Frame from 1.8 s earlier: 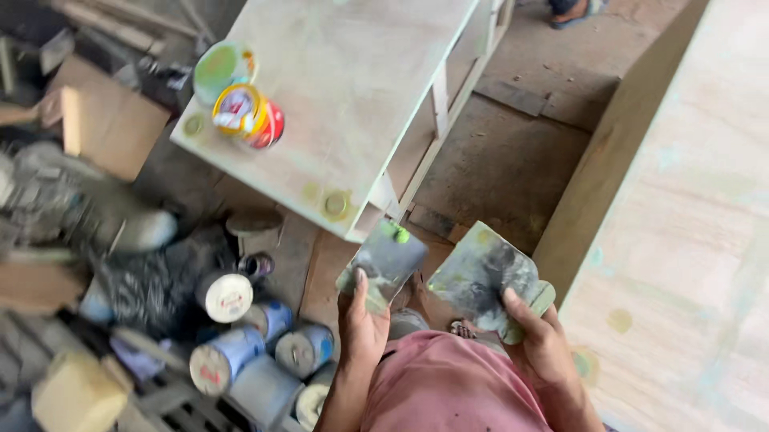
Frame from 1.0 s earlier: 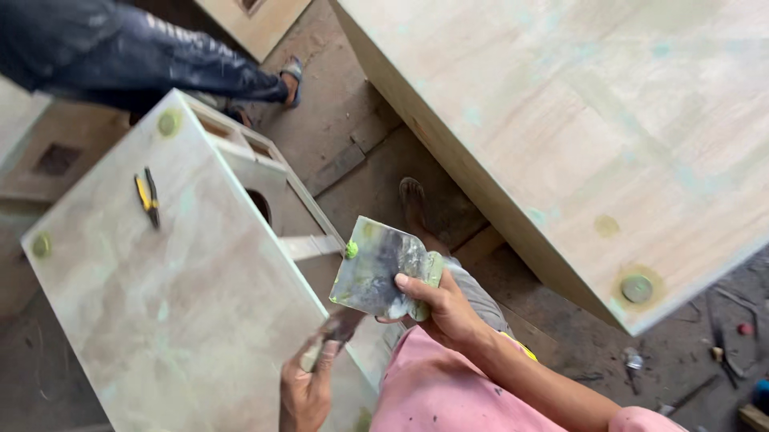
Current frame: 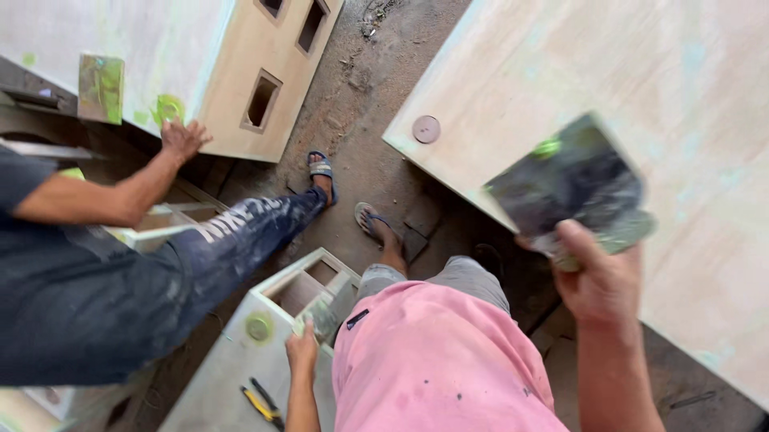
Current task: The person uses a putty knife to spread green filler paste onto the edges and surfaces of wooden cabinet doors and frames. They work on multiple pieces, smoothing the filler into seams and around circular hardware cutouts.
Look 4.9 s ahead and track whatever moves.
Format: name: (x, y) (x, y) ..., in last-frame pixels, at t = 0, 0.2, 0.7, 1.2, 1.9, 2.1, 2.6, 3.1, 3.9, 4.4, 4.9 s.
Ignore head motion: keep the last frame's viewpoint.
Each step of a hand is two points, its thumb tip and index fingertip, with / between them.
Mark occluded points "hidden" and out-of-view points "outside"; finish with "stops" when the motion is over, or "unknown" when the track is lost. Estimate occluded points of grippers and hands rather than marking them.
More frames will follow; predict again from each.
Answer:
narrow metal putty scraper: (318, 318) (272, 252) (300, 213) (297, 209) (298, 212) (297, 213) (297, 216) (298, 217) (293, 202) (291, 203) (301, 205)
wide metal putty scraper: (570, 192) (521, 177) (388, 182) (380, 193) (357, 148) (393, 166) (358, 163) (373, 144) (402, 127) (338, 156) (405, 128)
left hand: (309, 320)/(311, 331) (263, 252)/(265, 258) (294, 210)/(296, 223) (292, 203)/(291, 218) (291, 205)/(294, 213) (291, 207)/(294, 216) (291, 210)/(295, 220) (292, 211)/(295, 222) (288, 197)/(290, 210) (284, 196)/(287, 209) (293, 198)/(296, 213)
right hand: (564, 226)/(589, 182) (509, 198)/(536, 178) (386, 202)/(387, 170) (381, 203)/(375, 183) (357, 177)/(363, 143) (389, 189)/(397, 156) (353, 187)/(364, 152) (367, 157)/(379, 134) (394, 141)/(407, 121) (336, 167)/(339, 149) (399, 139)/(410, 122)

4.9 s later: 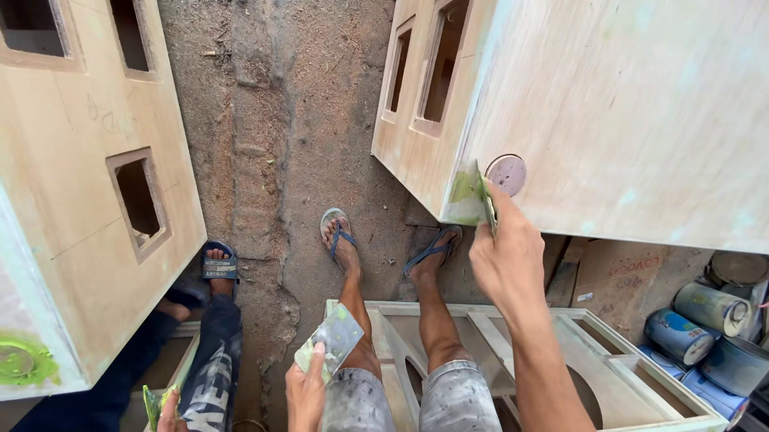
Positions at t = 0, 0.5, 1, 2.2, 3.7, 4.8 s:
narrow metal putty scraper: (329, 341) (333, 334) (326, 333) (289, 307) outside outside
wide metal putty scraper: (487, 199) (468, 223) (416, 201) (389, 289) outside outside
left hand: (317, 345)/(328, 351) (323, 338)/(330, 342) (312, 337)/(318, 339) (276, 308)/(271, 315) outside outside
right hand: (491, 227)/(483, 183) (466, 252)/(465, 211) (425, 236)/(411, 181) (407, 315)/(379, 282) outside outside

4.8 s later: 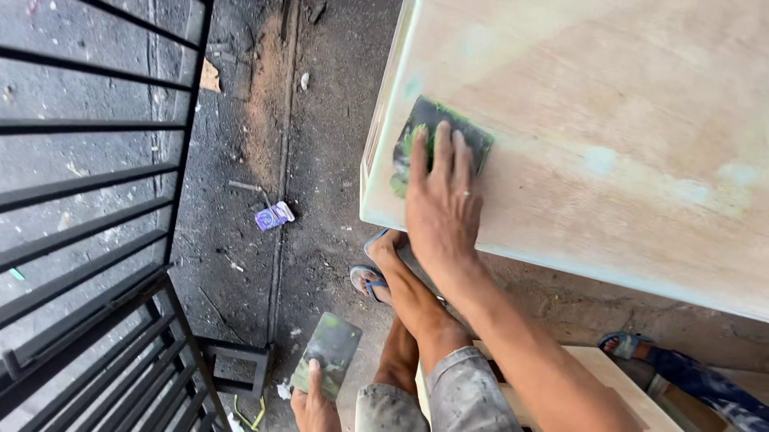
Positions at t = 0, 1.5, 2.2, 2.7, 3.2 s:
narrow metal putty scraper: (327, 355) (368, 345) hidden hidden (244, 205)
wide metal putty scraper: (440, 146) (599, 376) (727, 276) (620, 298) (660, 208)
left hand: (313, 362)/(320, 368) (354, 349)/(360, 346) unknown
right hand: (418, 180)/(423, 134) (591, 389)/(603, 353) (714, 295)/(736, 262) (602, 337)/(649, 284) (650, 225)/(669, 188)

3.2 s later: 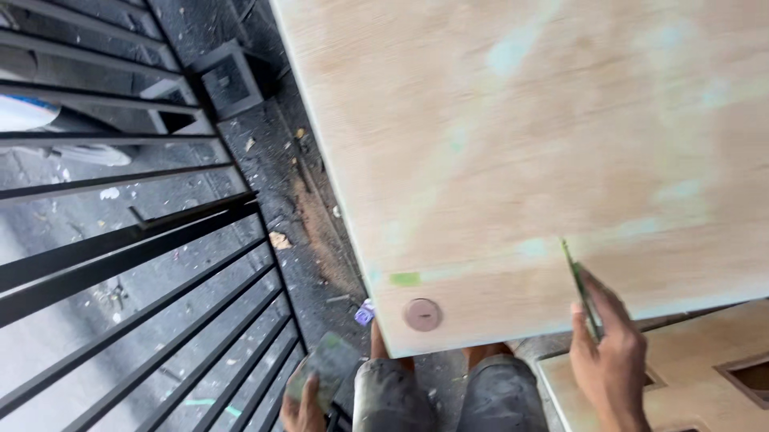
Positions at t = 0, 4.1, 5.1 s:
narrow metal putty scraper: (324, 370) hidden (683, 428)
wide metal putty scraper: (582, 289) outside outside
right hand: (580, 306)/(581, 269) outside outside

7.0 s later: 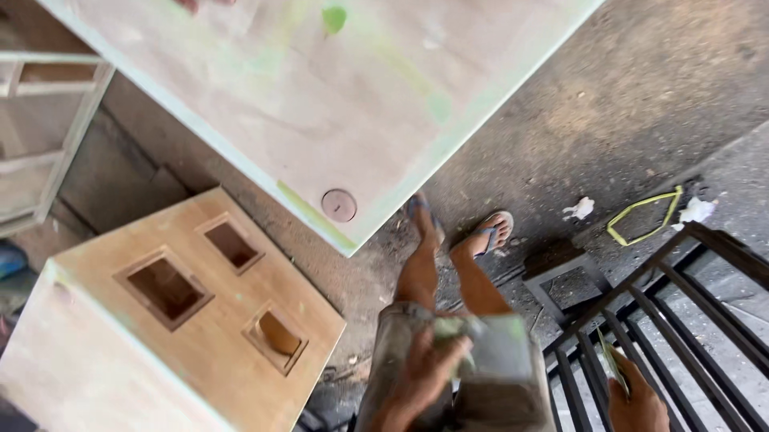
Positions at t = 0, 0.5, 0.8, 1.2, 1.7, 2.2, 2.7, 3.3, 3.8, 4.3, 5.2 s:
narrow metal putty scraper: (463, 346) (364, 316) (345, 339) (324, 363) (332, 367) (314, 356) (309, 311) (381, 327) (390, 346) (337, 368) (331, 374)
wide metal putty scraper: (614, 362) (517, 303) (468, 287) (364, 268) (360, 262) (361, 279) (459, 177) (474, 145) (459, 240) (414, 262) (373, 257)
left hand: (463, 343)/(472, 328) (364, 293)/(331, 259) (383, 302)/(367, 261) (317, 356)/(290, 320) (323, 362)/(302, 323) (305, 350)/(285, 316) (302, 301)/(294, 267) (371, 313)/(354, 282) (374, 337)/(360, 307) (326, 366)/(317, 340) (322, 366)/(313, 340)
right hand: (610, 382)/(615, 350) (518, 318)/(512, 285) (486, 310)/(461, 272) (359, 284)/(353, 269) (358, 281)/(345, 250) (369, 299)/(357, 264) (445, 198)/(438, 172) (461, 172)/(446, 131) (469, 270)/(427, 233) (425, 284)/(386, 269) (367, 269)/(366, 246)

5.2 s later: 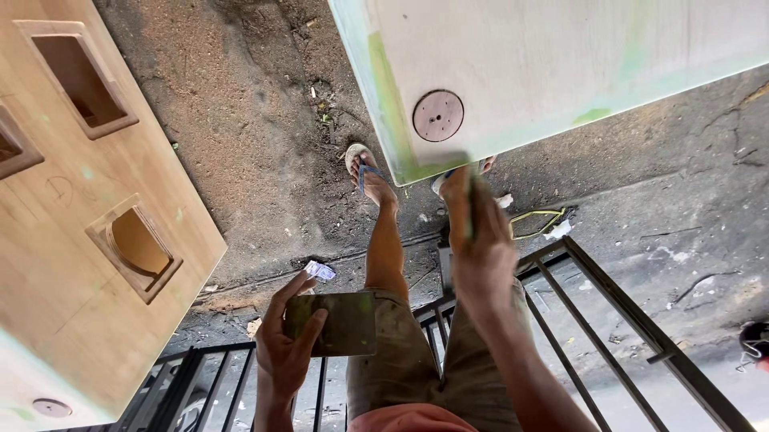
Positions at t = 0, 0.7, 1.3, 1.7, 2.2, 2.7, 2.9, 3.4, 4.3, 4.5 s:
narrow metal putty scraper: (330, 324) (463, 302) (647, 278) (651, 250) (653, 220) (645, 217) (651, 208) outside outside outside
wide metal putty scraper: (471, 202) (721, 192) (758, 140) outside outside outside outside outside outside outside
left hand: (319, 313)/(303, 277) (461, 283)/(420, 233) (646, 261)/(600, 223) (648, 232)/(606, 192) (649, 198)/(610, 156) (641, 197)/(607, 155) (650, 185)/(612, 142) outside outside/(747, 124) outside
right hand: (454, 212)/(465, 185) (720, 215)/(723, 163) (731, 162)/(755, 122) (763, 97)/outside outside outside outside outside outside outside

